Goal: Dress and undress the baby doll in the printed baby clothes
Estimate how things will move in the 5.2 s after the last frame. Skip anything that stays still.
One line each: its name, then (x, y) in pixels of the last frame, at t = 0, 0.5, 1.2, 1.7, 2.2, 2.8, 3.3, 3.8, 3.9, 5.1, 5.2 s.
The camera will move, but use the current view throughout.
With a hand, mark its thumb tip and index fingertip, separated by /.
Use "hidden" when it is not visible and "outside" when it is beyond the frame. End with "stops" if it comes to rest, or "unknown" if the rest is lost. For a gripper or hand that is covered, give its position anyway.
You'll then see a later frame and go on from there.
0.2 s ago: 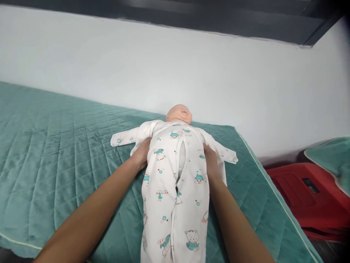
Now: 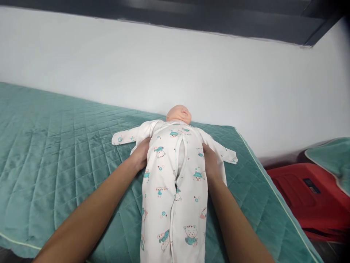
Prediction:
white printed baby pants: (175, 191) (173, 186) (173, 185) (173, 180) (171, 183) (173, 195) (177, 187) (177, 190) (179, 196) (170, 232) (170, 228)
left hand: (165, 140)/(166, 139) (161, 137)/(162, 135) (155, 129)/(157, 131) (167, 126)/(165, 127) (157, 127)/(158, 126) (155, 172)/(162, 172) (165, 177)/(167, 170) (157, 175)/(159, 173) (152, 177)/(155, 175) (143, 252)/(152, 241) (143, 248)/(151, 241)
right hand: (194, 148)/(191, 144) (198, 145)/(192, 143) (203, 134)/(201, 133) (191, 133)/(193, 139) (194, 132)/(193, 131) (196, 203)/(185, 192) (185, 180)/(181, 169) unknown

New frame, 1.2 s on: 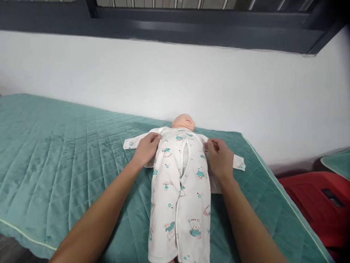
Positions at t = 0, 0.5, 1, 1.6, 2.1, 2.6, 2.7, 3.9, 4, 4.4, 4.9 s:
white printed baby pants: (180, 190) (179, 187) (177, 188) (179, 185) (182, 180) (179, 182) (179, 185) (179, 189) (179, 188) (177, 194) (178, 197)
left hand: (162, 136)/(163, 137) (173, 133)/(171, 133) (163, 133)/(164, 132) (161, 178)/(168, 177) (171, 182)/(173, 175) (163, 180)/(165, 178) (158, 182)/(161, 180) (151, 257)/(159, 246) (151, 254)/(159, 246) outside outside/(163, 253)
right hand: (208, 141)/(206, 140) (196, 139)/(198, 145) (199, 138)/(198, 137) (203, 209)/(192, 198) (192, 186)/(187, 174) unknown

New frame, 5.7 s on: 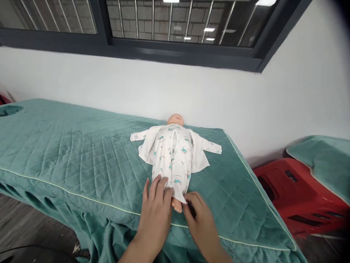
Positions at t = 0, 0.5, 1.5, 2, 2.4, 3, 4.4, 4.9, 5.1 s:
white printed baby shirt: (197, 148) (197, 148) (198, 147) (175, 136) (176, 146) stops
left hand: (168, 197)/(173, 191) (167, 206)/(174, 201) (138, 136)/(140, 139) (176, 139)/(174, 145) (175, 122)/(176, 125) (176, 119)/(178, 121) (174, 124)/(179, 122) stops
right hand: (185, 201)/(180, 200) (190, 213)/(185, 212) (207, 150)/(208, 154) (185, 136)/(184, 139) (180, 123)/(184, 127) (181, 121)/(180, 123) (175, 126)/(177, 123) (182, 127)/(178, 126) (181, 127)/(178, 126)

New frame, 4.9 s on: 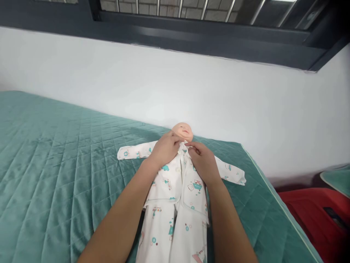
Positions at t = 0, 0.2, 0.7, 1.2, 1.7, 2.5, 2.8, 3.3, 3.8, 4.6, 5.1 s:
left hand: (180, 141)/(186, 141) (178, 141)/(185, 140) (181, 153)/(181, 154) (185, 155)/(186, 156) (184, 155)/(182, 152) (177, 158)/(175, 163) (178, 175)/(177, 176) (183, 174)/(180, 175) (184, 175)/(178, 171) (170, 168)/(172, 166) (180, 160)/(188, 156)
right hand: (191, 148)/(185, 145) (191, 148)/(185, 144) (184, 160)/(189, 163) (189, 158)/(187, 156) (178, 163)/(181, 155) (182, 178)/(188, 169) (182, 181)/(184, 180) (187, 176)/(185, 172) (181, 179)/(180, 174) (205, 167)/(201, 167) (187, 166)/(186, 153)

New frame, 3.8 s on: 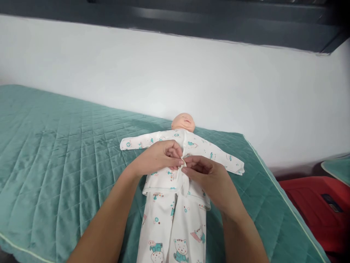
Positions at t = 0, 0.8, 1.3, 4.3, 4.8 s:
left hand: (186, 162)/(181, 158) (172, 155)/(175, 154) (182, 149)/(190, 145) unknown
right hand: (183, 166)/(182, 162) (207, 154)/(203, 154) (189, 154)/(188, 142) unknown

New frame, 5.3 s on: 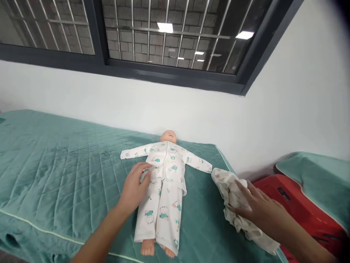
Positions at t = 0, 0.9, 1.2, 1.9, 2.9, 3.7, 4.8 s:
crumpled cream baby clothes: (241, 208) (226, 183) stops
left hand: (150, 172)/(154, 166) (167, 144)/(171, 140) (167, 144)/(172, 141) (167, 145)/(171, 140) (167, 147)/(171, 148) (170, 149)/(169, 151) (165, 162)/(167, 161)
right hand: (229, 200)/(234, 179) (172, 146)/(170, 142) (172, 147)/(169, 143) (171, 147)/(168, 141) (173, 148)/(174, 147) (170, 151)/(172, 147) (168, 160)/(169, 143)

